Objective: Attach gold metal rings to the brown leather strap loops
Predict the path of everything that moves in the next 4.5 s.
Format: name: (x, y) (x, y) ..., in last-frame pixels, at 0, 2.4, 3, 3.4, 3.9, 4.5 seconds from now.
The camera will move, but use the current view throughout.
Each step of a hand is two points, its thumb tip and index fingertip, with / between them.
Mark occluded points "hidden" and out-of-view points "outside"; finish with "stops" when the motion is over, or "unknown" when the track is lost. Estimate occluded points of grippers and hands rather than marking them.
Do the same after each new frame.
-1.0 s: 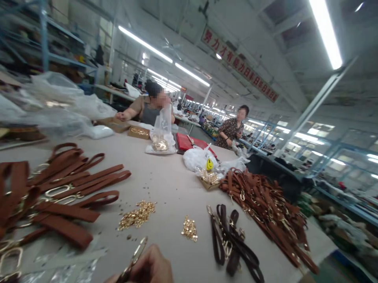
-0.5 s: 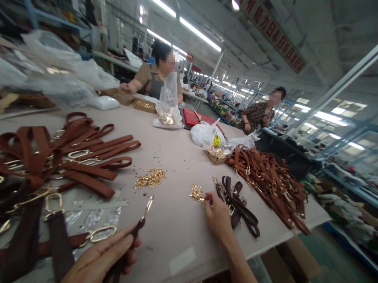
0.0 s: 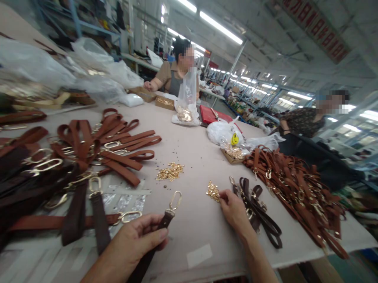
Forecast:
dark brown leather strap with gold clasp: (100, 224) (100, 224) (46, 252) (83, 260) (126, 232) (132, 246)
left hand: (171, 230)/(170, 224) (106, 208)/(83, 219) (81, 208)/(82, 213) (116, 219)/(131, 211) (135, 226)/(150, 213) (149, 234)/(156, 218)
right hand: (223, 198)/(219, 197) (178, 199)/(172, 192) (177, 190)/(175, 188) (169, 203)/(169, 201) (140, 230)/(143, 229) (184, 207)/(185, 202)

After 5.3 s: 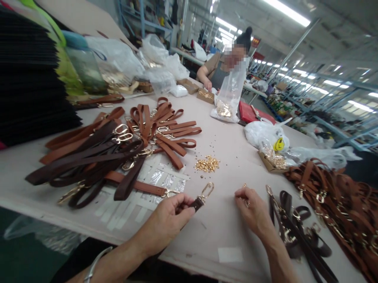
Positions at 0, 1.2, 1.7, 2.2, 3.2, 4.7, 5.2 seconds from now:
dark brown leather strap with gold clasp: (189, 210) (196, 213) (298, 236) (300, 234) hidden hidden hidden
dark brown leather strap with gold clasp: (130, 178) (130, 178) (130, 178) (137, 192) (156, 228) (181, 222) (189, 214)
left hand: (196, 209)/(197, 211) (195, 216)/(203, 215) (144, 163)/(137, 158) unknown
right hand: (238, 198)/(236, 197) (205, 212)/(214, 204) (292, 212)/(292, 208) (214, 188)/(211, 186) (192, 206)/(191, 206) (256, 208)/(253, 205) (241, 208)/(243, 206)

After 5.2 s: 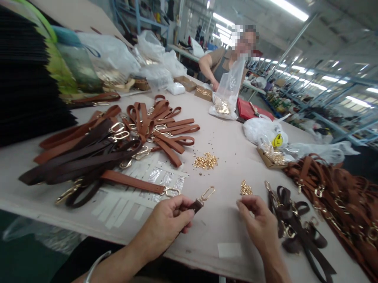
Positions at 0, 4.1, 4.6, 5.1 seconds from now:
dark brown leather strap with gold clasp: hidden hidden (107, 138) (113, 104)
right hand: (240, 204)/(241, 202) (207, 173)/(205, 170) (207, 175)/(208, 171) (213, 175)/(212, 173)

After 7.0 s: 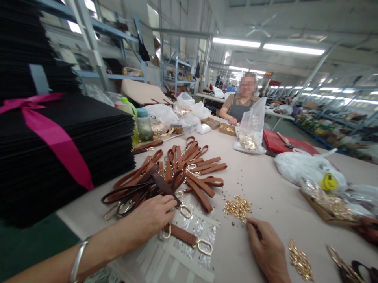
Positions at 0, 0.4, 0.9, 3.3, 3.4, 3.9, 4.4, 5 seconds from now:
dark brown leather strap with gold clasp: (163, 200) (160, 197) (172, 190) hidden hidden hidden (202, 249) (202, 240)
right hand: (249, 226)/(247, 220) (249, 225)/(247, 221) (249, 226)/(246, 221) (286, 237)/(278, 237) (285, 239)/(275, 238) (287, 242)/(275, 237) (268, 236)/(263, 234) (222, 247)/(215, 254)

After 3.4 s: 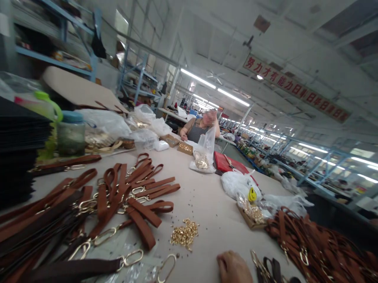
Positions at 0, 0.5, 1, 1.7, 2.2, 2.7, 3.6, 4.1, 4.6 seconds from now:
dark brown leather strap with gold clasp: (68, 270) (68, 270) (68, 270) (68, 270) (68, 270) (68, 270) outside outside outside
right hand: (226, 260)/(219, 262) (227, 263)/(219, 260) (211, 262)/(208, 262) outside unknown

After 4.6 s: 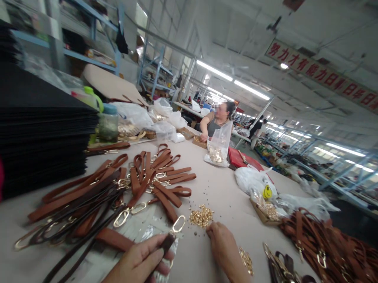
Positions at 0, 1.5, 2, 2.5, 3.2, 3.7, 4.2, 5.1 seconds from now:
dark brown leather strap with gold clasp: (158, 258) outside (163, 278) (162, 273) (167, 270) (181, 271) (181, 267) hidden
left hand: (168, 245)/(175, 240) (179, 255)/(181, 260) unknown
right hand: (213, 228)/(209, 234) (237, 246)/(234, 240) (241, 244)/(232, 240) (242, 244)/(235, 242) (191, 276)/outside (194, 270)/(201, 264) (192, 269)/(204, 259) unknown

